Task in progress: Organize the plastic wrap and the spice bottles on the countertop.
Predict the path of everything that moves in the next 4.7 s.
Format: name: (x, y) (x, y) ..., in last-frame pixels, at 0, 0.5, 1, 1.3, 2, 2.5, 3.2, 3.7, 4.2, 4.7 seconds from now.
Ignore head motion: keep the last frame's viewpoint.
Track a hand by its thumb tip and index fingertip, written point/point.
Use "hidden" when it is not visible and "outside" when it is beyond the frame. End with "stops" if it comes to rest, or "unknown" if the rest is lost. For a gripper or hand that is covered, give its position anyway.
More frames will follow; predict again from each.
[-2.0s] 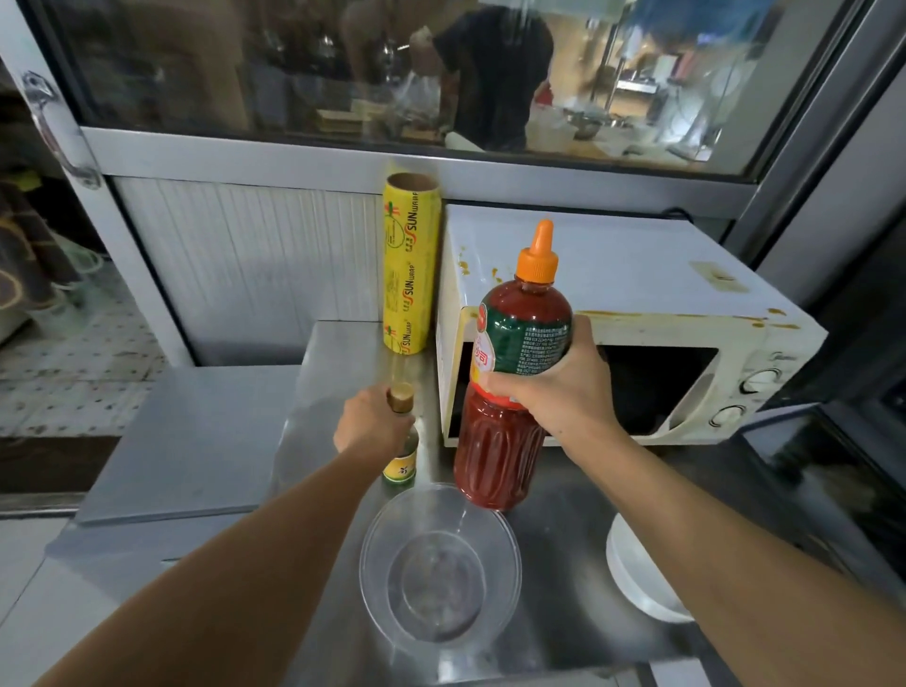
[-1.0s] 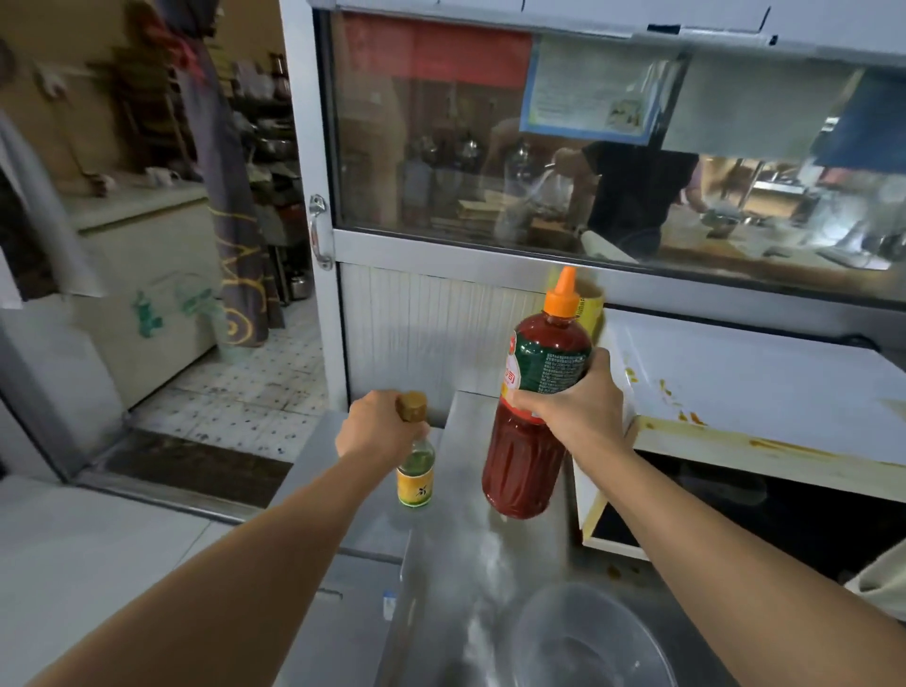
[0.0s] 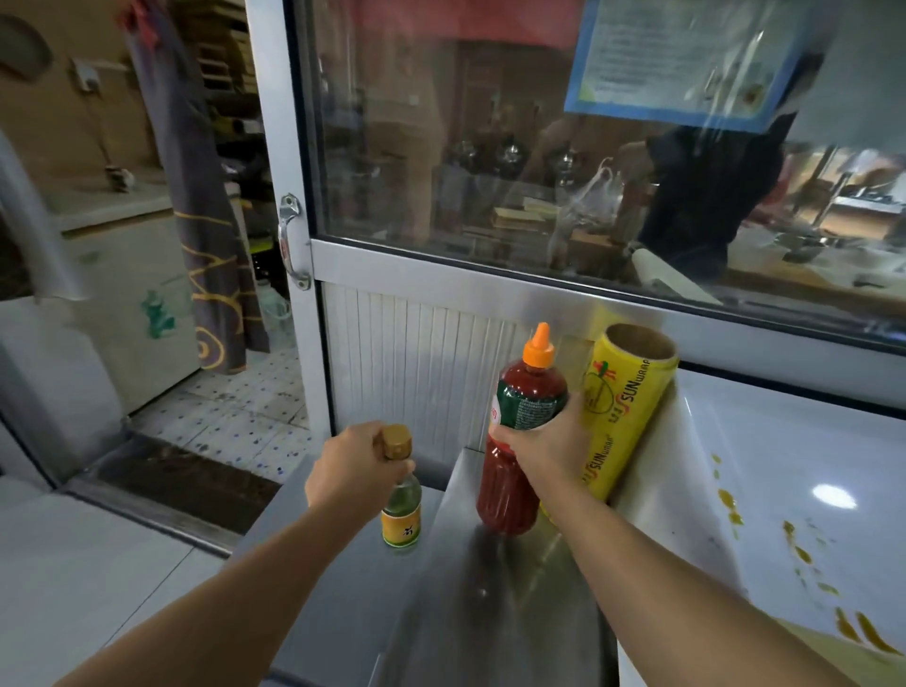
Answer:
large red sauce bottle with orange cap: (521, 439) (517, 430) (521, 429) (522, 431) (525, 427) (529, 420) stops
small glass bottle with yellow label: (401, 496) (406, 480) (416, 485) (413, 486) (403, 497) (409, 489) (427, 481) (469, 458) (477, 442) (480, 437)
left hand: (407, 458)/(394, 460) (416, 447)/(404, 447) (426, 452)/(415, 448) (424, 452)/(413, 449) (414, 464)/(402, 462) (418, 459)/(407, 452) (437, 448)/(426, 442) (481, 426)/(471, 420) (489, 411)/(481, 404) (490, 408)/(484, 404)
right hand: (488, 419)/(544, 394) (486, 417)/(538, 391) (493, 414)/(547, 394) (497, 418)/(552, 397) (484, 499)/(476, 471) (498, 498)/(488, 469) (500, 494)/(494, 465) (501, 475)/(534, 446) (508, 471)/(544, 450) (505, 472)/(536, 449)

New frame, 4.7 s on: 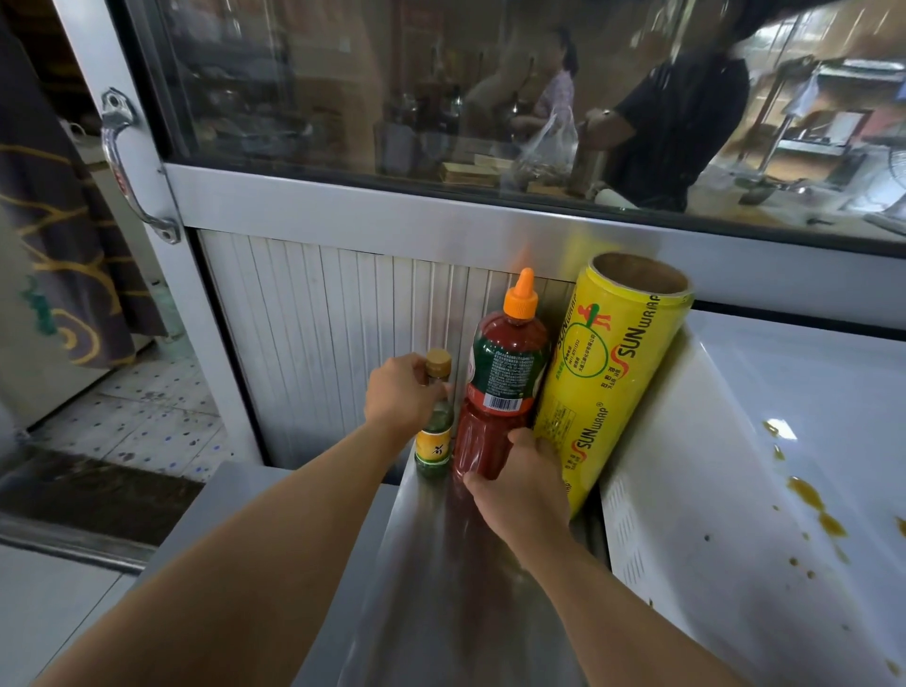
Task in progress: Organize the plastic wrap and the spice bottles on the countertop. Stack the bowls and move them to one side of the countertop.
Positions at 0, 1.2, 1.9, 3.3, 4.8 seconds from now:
left hand: (444, 383)/(437, 378) (409, 541)/(359, 449) outside/(391, 683) unknown
right hand: (469, 464)/(507, 430) (472, 565)/(558, 481) outside unknown

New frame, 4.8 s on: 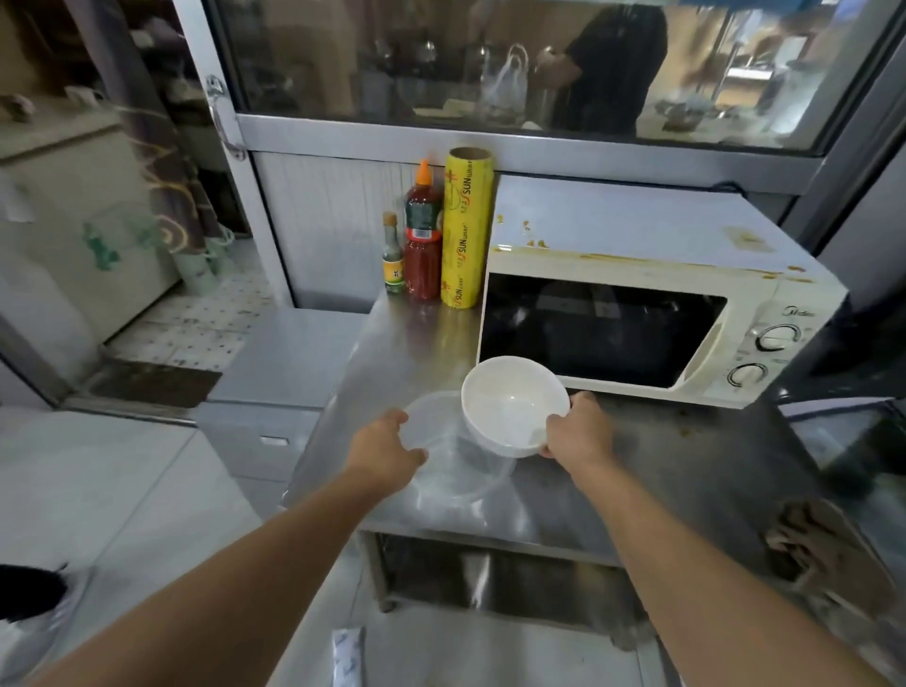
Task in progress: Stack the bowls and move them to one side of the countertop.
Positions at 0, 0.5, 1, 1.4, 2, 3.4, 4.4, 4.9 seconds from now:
clear plastic bowl: (453, 450) (456, 468) (452, 455) (455, 458) (438, 424) (389, 311) stops
white bowl: (514, 405) (454, 431) (452, 442) (452, 444) (435, 409) (386, 298) (394, 298) (394, 299)
left hand: (426, 447)/(402, 412) (398, 450)/(382, 429) (393, 451)/(396, 441) (399, 453)/(396, 442) (366, 426)/(373, 417) (339, 302)/(343, 293) (365, 302)/(349, 294) (380, 313)/(362, 303)
right hand: (555, 424)/(559, 411) (495, 431)/(511, 407) (496, 446)/(504, 426) (503, 448)/(520, 436) (502, 408)/(499, 410) (425, 293)/(430, 292) (412, 296)/(430, 286) (418, 304)/(437, 289)

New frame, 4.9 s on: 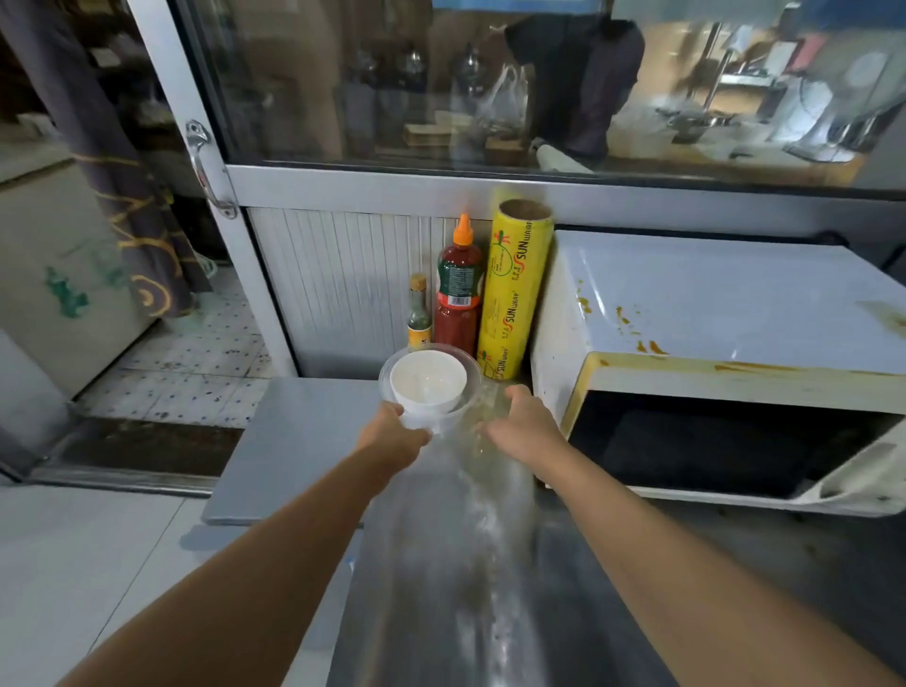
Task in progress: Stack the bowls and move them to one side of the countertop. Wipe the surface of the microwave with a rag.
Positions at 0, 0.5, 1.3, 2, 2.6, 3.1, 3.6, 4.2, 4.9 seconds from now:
brown rag: outside outside outside outside (888, 552) (725, 516) (659, 506) (599, 474) (683, 365)
left hand: (429, 429)/(400, 408) (569, 520)/(533, 485) (873, 679)/(830, 625) (889, 650)/(872, 621) (838, 536)/(860, 586) (641, 443)/(661, 442) (521, 421)/(524, 378) (455, 398)/(459, 374) (651, 270)/(691, 304)
right hand: (484, 423)/(501, 394) (645, 521)/(660, 471) outside outside outside (842, 493)/(829, 446) (825, 429)/(786, 404) (717, 426)/(718, 395) (703, 306)/(692, 296)

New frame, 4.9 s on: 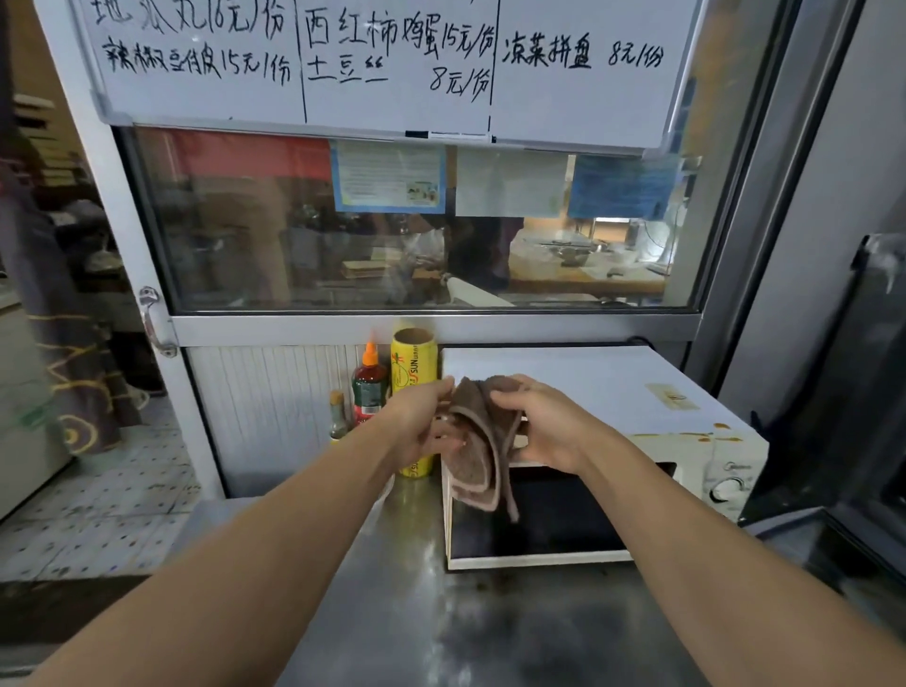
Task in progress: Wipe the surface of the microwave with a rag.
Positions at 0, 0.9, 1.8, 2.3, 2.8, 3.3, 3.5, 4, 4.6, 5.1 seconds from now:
brown rag: (481, 439) (525, 415) (460, 410) (455, 378) (468, 426) (586, 423) (534, 420) (559, 399) (514, 386) (462, 392)
left hand: (453, 380)/(474, 399) (450, 418)/(444, 414) (424, 401)/(432, 415) (418, 410)/(425, 420) (440, 408)/(449, 418) (453, 441)/(455, 421) (454, 441)/(451, 421) (457, 426)/(448, 405) stops
right hand: (485, 399)/(480, 394) (532, 392)/(523, 395) (446, 420)/(445, 393) (444, 383)/(443, 366) (456, 433)/(455, 408) (579, 428)/(579, 405) (521, 427)/(516, 399) (547, 404)/(552, 381) (499, 396)/(501, 379) (455, 406)/(450, 385)

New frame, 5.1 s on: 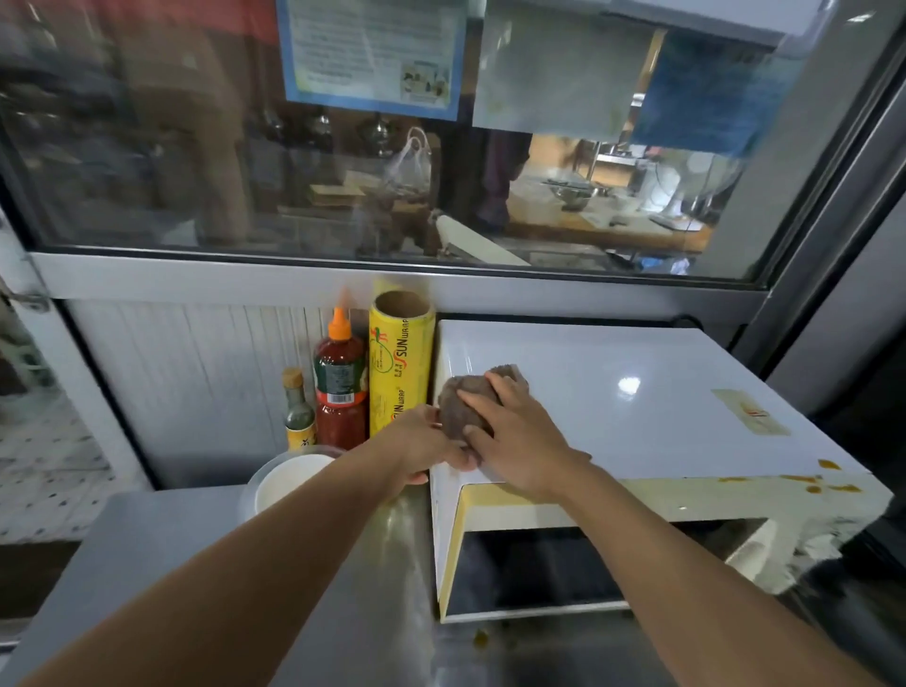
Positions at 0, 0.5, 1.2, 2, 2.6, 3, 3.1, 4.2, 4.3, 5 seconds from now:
brown rag: (474, 399) (460, 339) (525, 329) (533, 340) (569, 336) (654, 352) (652, 355) (708, 434) (702, 441) (665, 475)
left hand: (475, 463)/(460, 424) (459, 390)/(453, 374) (456, 391)/(450, 365) (494, 370)/(489, 332) (519, 368)/(506, 340) (521, 368)/(510, 349) (532, 371)/(528, 348) (549, 440)/(556, 411) (534, 439)/(544, 415) (484, 453)/(515, 427)
right hand: (464, 422)/(456, 385) (448, 349)/(447, 323) (511, 337)/(512, 324) (535, 356)/(518, 326) (559, 342)/(552, 318) (645, 355)/(640, 340) (636, 358)/(632, 345) (700, 444)/(690, 411) (690, 448)/(680, 415) (636, 506)/(641, 451)

